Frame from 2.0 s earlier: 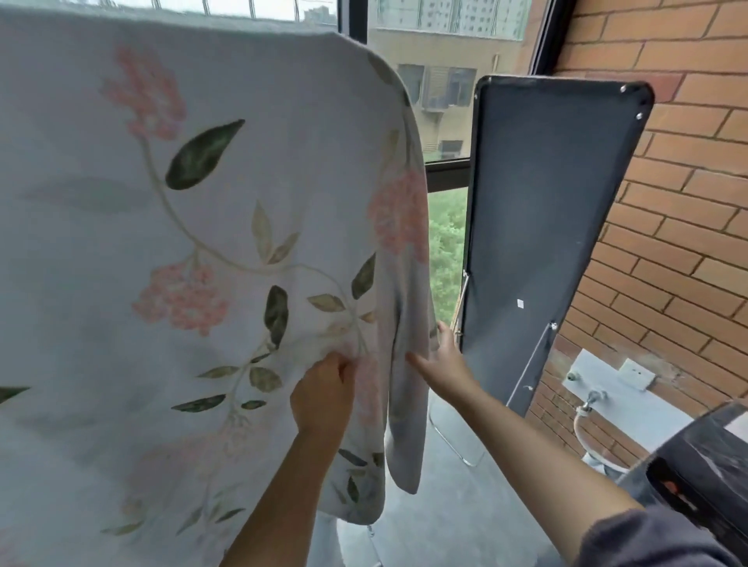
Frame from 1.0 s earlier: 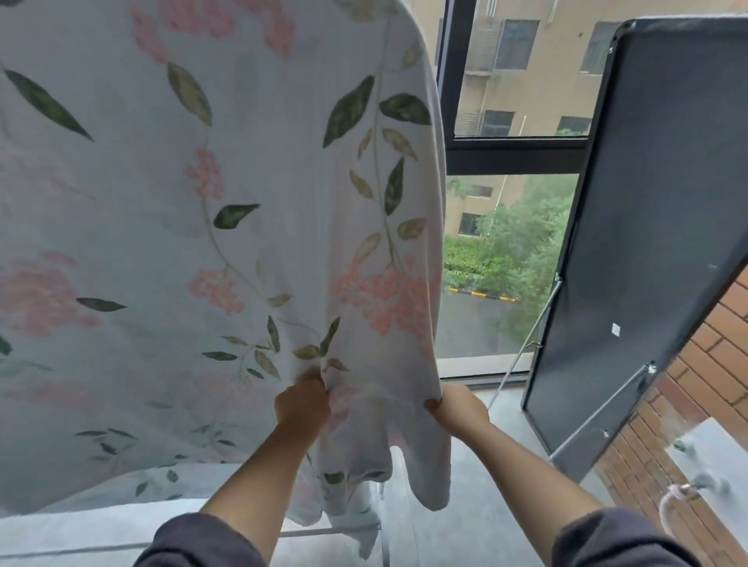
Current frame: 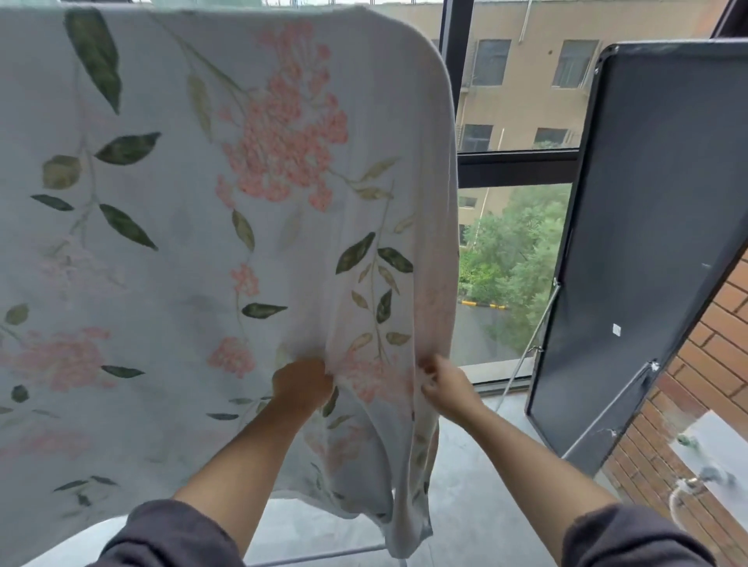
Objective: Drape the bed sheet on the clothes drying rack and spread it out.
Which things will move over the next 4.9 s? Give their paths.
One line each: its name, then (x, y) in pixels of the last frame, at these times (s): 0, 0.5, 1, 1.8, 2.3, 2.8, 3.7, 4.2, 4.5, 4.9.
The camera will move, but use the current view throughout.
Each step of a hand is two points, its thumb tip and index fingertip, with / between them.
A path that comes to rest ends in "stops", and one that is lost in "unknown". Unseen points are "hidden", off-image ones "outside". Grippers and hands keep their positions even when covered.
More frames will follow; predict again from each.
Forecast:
white floral bed sheet: (216, 263) (179, 234) (305, 243) (204, 287) (206, 290) (265, 263) (306, 252) (341, 235) (359, 222) (368, 202)
left hand: (330, 368)/(318, 371) (388, 163)/(361, 163) (329, 24)/outside (232, 178)/(235, 171) (232, 206)/(239, 211) (367, 53)/outside (364, 45)/(357, 11) (398, 29)/(368, 11) outside/(376, 14) outside
right hand: (424, 386)/(422, 371) (460, 237)/(452, 247) (567, 111)/(549, 125) (424, 172)/(431, 187) (434, 185)/(435, 176) (423, 146)/(446, 165) (587, 184)/(569, 176) (577, 207)/(590, 199) (709, 96)/(725, 73) outside

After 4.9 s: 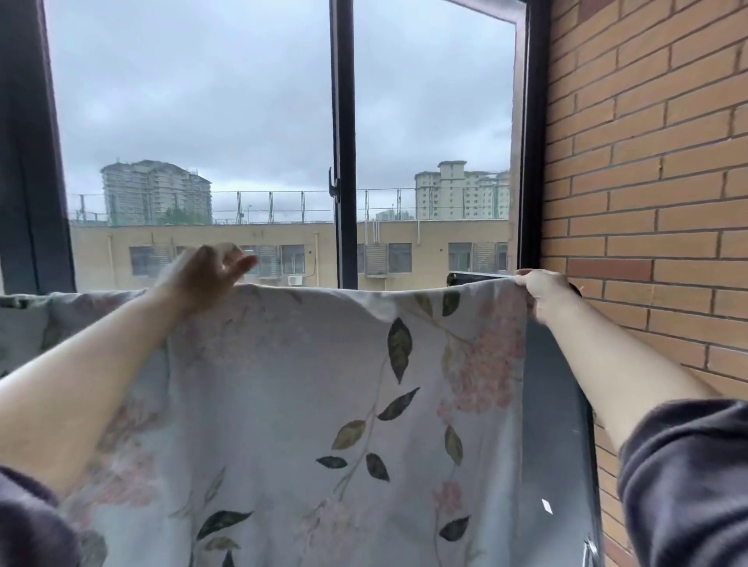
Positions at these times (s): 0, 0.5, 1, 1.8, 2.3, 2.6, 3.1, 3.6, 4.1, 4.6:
white floral bed sheet: (257, 427) (257, 408) (207, 423) outside outside outside outside outside (83, 500) (33, 551)
left hand: (256, 257)/(244, 270) (226, 257)/(215, 273) (205, 268)/(199, 272) outside outside outside outside (119, 493)/(131, 447) (269, 481)/(267, 473) (200, 558)/outside
right hand: (512, 282)/(513, 275) (498, 267)/(497, 260) (349, 285)/(345, 282) (222, 270)/(244, 299) (210, 274)/(226, 302) (99, 286)/(121, 320) (119, 372)/(106, 324) (215, 479)/(209, 451) (362, 466)/(360, 479) (322, 505)/(331, 461)

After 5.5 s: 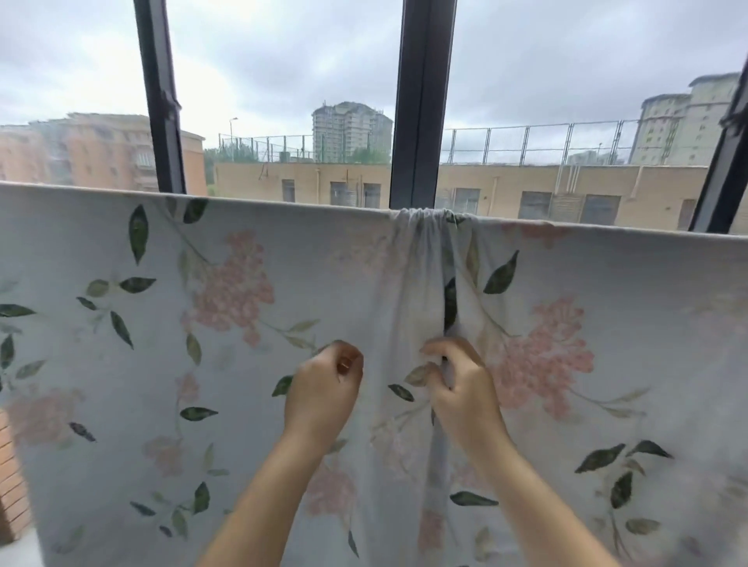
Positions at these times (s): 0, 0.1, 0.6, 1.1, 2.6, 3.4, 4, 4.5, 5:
white floral bed sheet: (380, 392) (380, 392) (348, 316) (328, 305) (320, 317) (203, 319) (229, 315) (222, 314) (150, 300)
left hand: (357, 357)/(363, 360) (347, 310)/(351, 308) (381, 205)/(378, 214) (291, 161)/(297, 171) (275, 195)/(281, 195) (143, 160)/(152, 161) (189, 165)/(202, 168) (157, 191)/(165, 197) (121, 183)/(135, 190)
right hand: (427, 364)/(414, 358) (421, 320)/(410, 312) (424, 200)/(425, 209) (422, 188)/(430, 213) (353, 214)/(353, 196) (273, 197)/(294, 204) (300, 190)/(310, 206) (273, 197)/(297, 214) (203, 192)/(222, 209)

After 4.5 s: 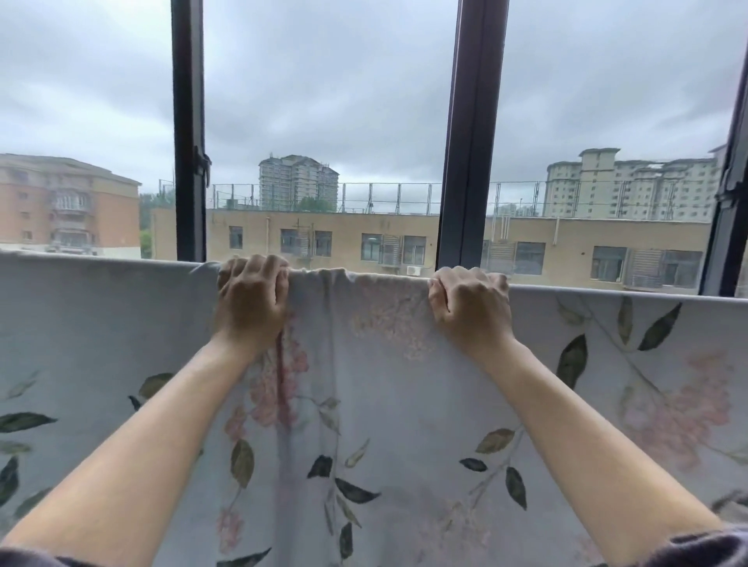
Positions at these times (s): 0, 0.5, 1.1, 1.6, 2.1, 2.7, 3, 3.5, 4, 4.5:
white floral bed sheet: (386, 421) (290, 409) (251, 417) (258, 405) (229, 392) (152, 392) (84, 404) (37, 417) (18, 418) outside
left hand: (281, 270)/(281, 274) (232, 259)/(240, 266) (173, 241)/(176, 255) (160, 231)/(165, 250) (132, 246)/(142, 270) (91, 246)/(91, 267) (27, 251)/(41, 261) outside outside outside
right hand: (437, 278)/(440, 292) (343, 271)/(353, 288) (350, 267)/(356, 289) (361, 271)/(367, 290) (350, 267)/(357, 288) (208, 261)/(222, 281) (136, 246)/(155, 273) (66, 256)/(111, 269) (3, 263)/(36, 250) outside/(17, 256)

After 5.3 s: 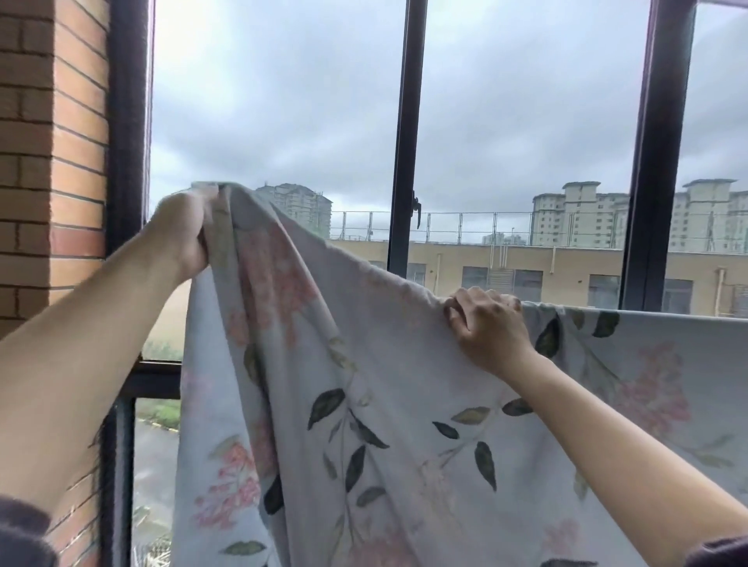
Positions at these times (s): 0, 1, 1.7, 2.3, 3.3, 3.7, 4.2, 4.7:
white floral bed sheet: (467, 427) (456, 463) (414, 469) (505, 446) (672, 520) (715, 499) outside outside
left hand: (226, 187)/(247, 192) (217, 166)/(234, 181) (125, 297)/(131, 292) (314, 309)/(317, 301) (596, 341)/(568, 319) (663, 348)/(642, 323) outside outside
right hand: (452, 305)/(453, 309) (253, 250)/(241, 260) (335, 332)/(330, 320) (489, 291)/(493, 308) (680, 332)/(681, 325) (687, 338)/(679, 319) outside outside

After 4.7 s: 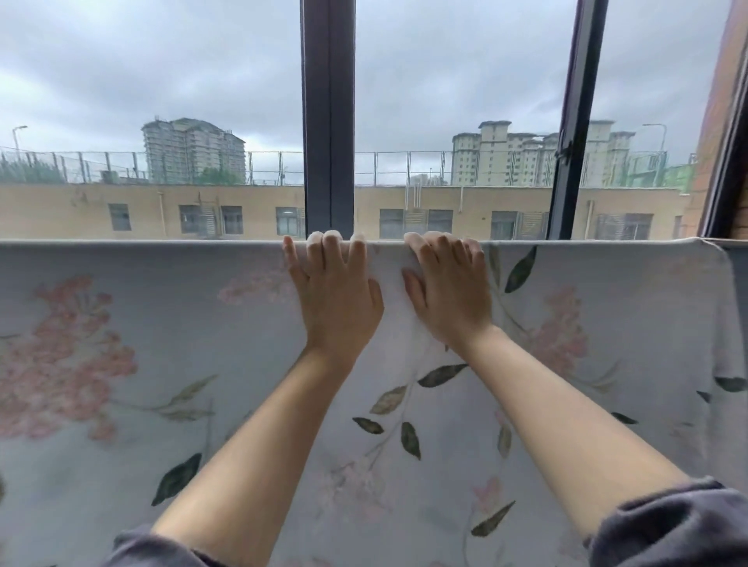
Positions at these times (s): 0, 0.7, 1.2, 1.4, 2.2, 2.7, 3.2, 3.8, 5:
white floral bed sheet: (374, 403) (532, 357) (612, 352) (646, 358) (660, 393) (673, 410) (677, 383) (707, 360) (710, 359)
left hand: (356, 278)/(352, 245) (537, 264)/(528, 248) (640, 252)/(622, 251) (681, 248)/(656, 251) (705, 242)/(674, 244) (717, 279)/(696, 262) (726, 279)/(716, 276) (744, 246)/(728, 251) (745, 252)/(724, 254)
right hand: (407, 268)/(413, 241) (595, 258)/(592, 235) (672, 259)/(667, 238) (702, 264)/(684, 259) (704, 445)/(713, 458) (731, 391)/(699, 389) outside outside outside

